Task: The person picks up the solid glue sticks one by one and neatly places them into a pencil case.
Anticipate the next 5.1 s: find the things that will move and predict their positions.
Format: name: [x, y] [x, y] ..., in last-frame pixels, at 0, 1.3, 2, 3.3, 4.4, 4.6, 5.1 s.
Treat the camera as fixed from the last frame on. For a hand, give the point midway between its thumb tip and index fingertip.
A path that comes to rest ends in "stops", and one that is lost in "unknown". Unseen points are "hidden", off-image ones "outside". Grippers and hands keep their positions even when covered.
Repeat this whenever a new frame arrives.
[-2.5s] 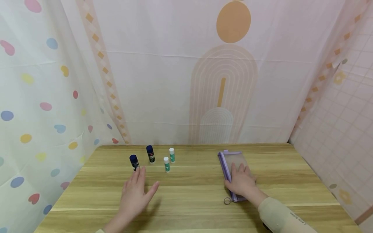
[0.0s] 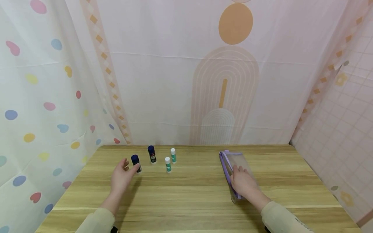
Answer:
dark blue glue stick: [136, 164] [136, 165] [140, 167] [163, 173] [189, 173] [195, 173] [207, 172]
left hand: [124, 161] [129, 161] [131, 161] [154, 166] [178, 166] [185, 167] [197, 165]

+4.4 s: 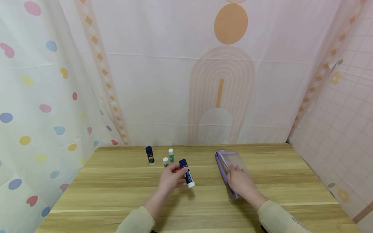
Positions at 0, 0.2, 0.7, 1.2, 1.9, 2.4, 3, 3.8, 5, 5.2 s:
dark blue glue stick: [187, 173] [193, 173] [205, 172] [215, 171] [220, 171] [222, 170] [223, 171] [235, 162] stops
left hand: [177, 166] [183, 167] [195, 165] [204, 164] [209, 164] [212, 164] [214, 165] [214, 166] [204, 163] [203, 163]

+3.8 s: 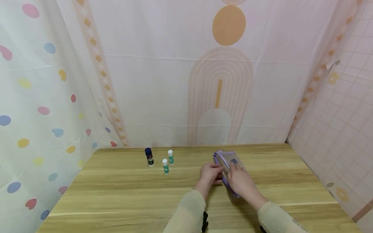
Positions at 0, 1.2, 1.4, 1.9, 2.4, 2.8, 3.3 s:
left hand: [214, 167] [204, 164] [203, 164] [200, 159] [196, 155] [193, 151] [191, 149]

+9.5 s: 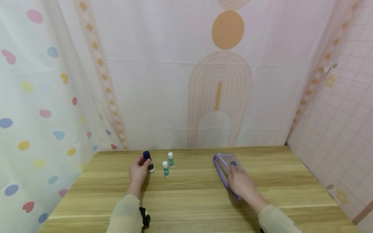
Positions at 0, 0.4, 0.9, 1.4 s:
left hand: [140, 157] [139, 157] [139, 155] [139, 150]

